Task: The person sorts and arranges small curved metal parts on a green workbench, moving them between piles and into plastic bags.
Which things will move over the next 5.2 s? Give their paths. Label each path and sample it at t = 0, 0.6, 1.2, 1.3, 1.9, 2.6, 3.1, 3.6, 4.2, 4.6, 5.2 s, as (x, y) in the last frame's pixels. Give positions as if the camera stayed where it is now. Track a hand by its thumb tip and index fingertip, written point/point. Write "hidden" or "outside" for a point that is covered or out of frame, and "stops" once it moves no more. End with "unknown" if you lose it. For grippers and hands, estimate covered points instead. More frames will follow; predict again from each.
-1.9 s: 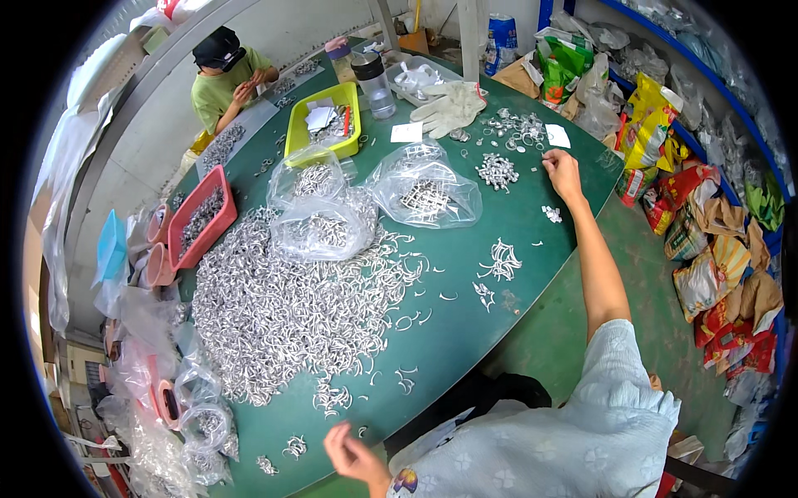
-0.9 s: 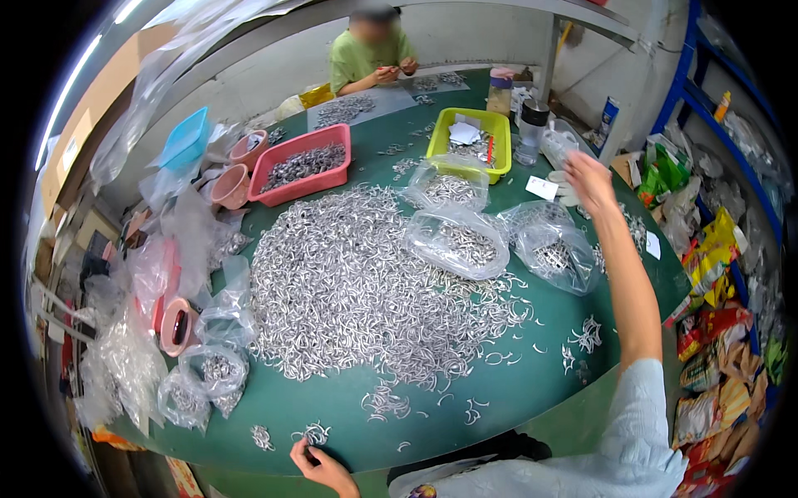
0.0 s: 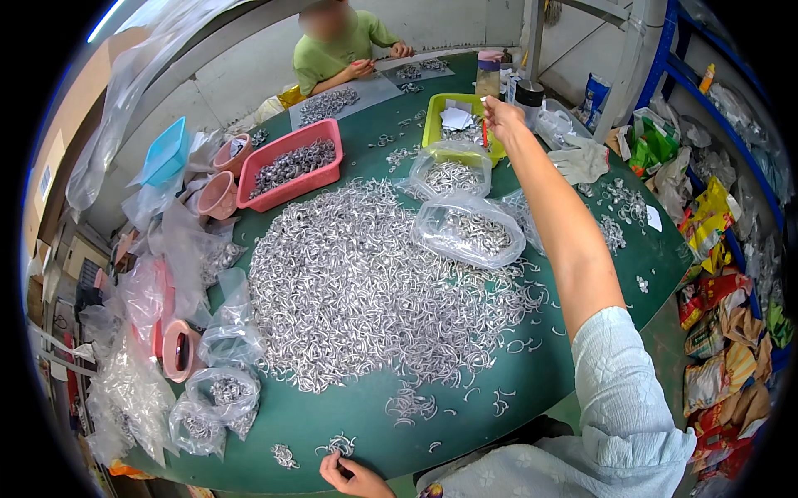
small silver metal part: (484, 100) (458, 101) hidden hidden hidden hidden hidden hidden hidden hidden hidden
right hand: (481, 96)/(482, 101) (464, 97)/(463, 101) (471, 102)/(476, 104) (469, 97)/(472, 99) (556, 286)/(561, 294) (548, 232)/(529, 236) (440, 123)/(417, 136) (421, 126)/(402, 139) (406, 124)/(395, 137) (397, 126)/(381, 137) (400, 143)/(390, 150)

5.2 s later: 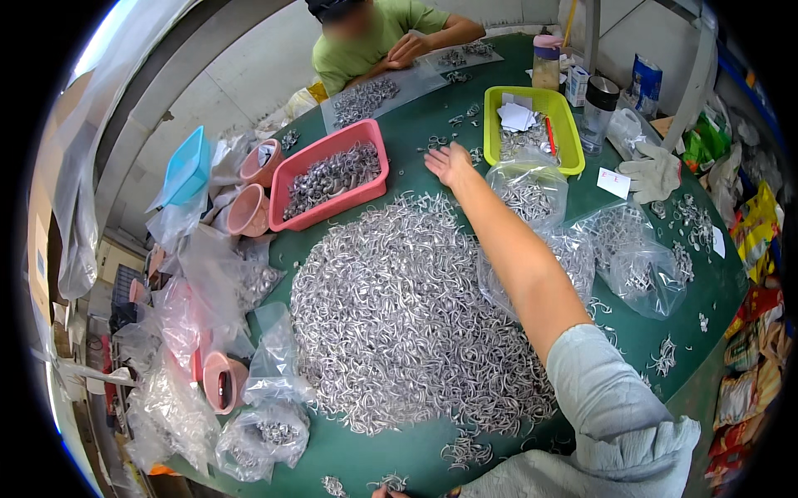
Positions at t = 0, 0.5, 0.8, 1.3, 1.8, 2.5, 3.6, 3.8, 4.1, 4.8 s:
left hand: (390, 488)/(384, 486) (392, 488)/(385, 486) (392, 487)/(384, 485) (388, 484)/(374, 479) (503, 447)/(498, 433) (522, 442)/(520, 424) (526, 431)/(532, 423) (529, 431)/(536, 422) (537, 435)/(544, 427) (539, 439)/(544, 429)
right hand: (452, 142)/(441, 149) (386, 220)/(399, 208) (396, 296)/(390, 252) (423, 332)/(417, 298) (471, 367)/(464, 351) (551, 401)/(542, 379) (550, 385)/(541, 369) (552, 254)/(547, 246) (501, 107)/(505, 96) (495, 96)/(499, 89)

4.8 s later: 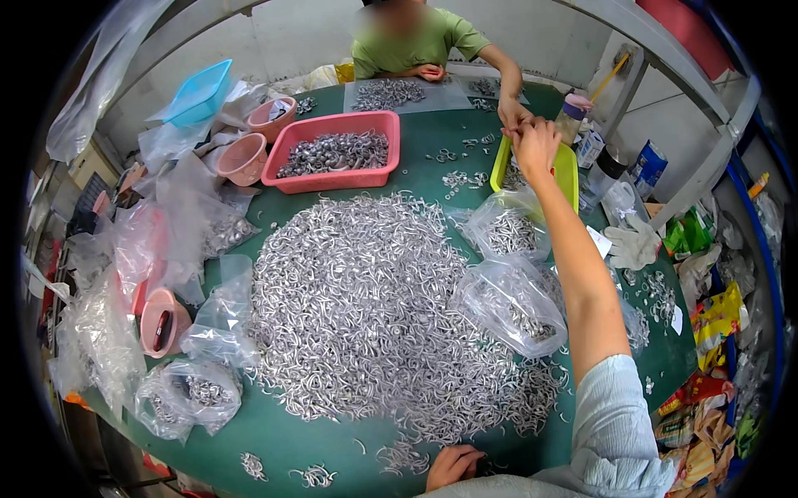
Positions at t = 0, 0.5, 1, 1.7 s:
left hand: (473, 462)/(481, 452) (463, 459)/(473, 449) (452, 448)/(466, 443) (579, 450)/(583, 444)
right hand: (515, 134)/(520, 129) (619, 247)/(615, 245) (641, 383)/(641, 383) (626, 384)/(625, 374)

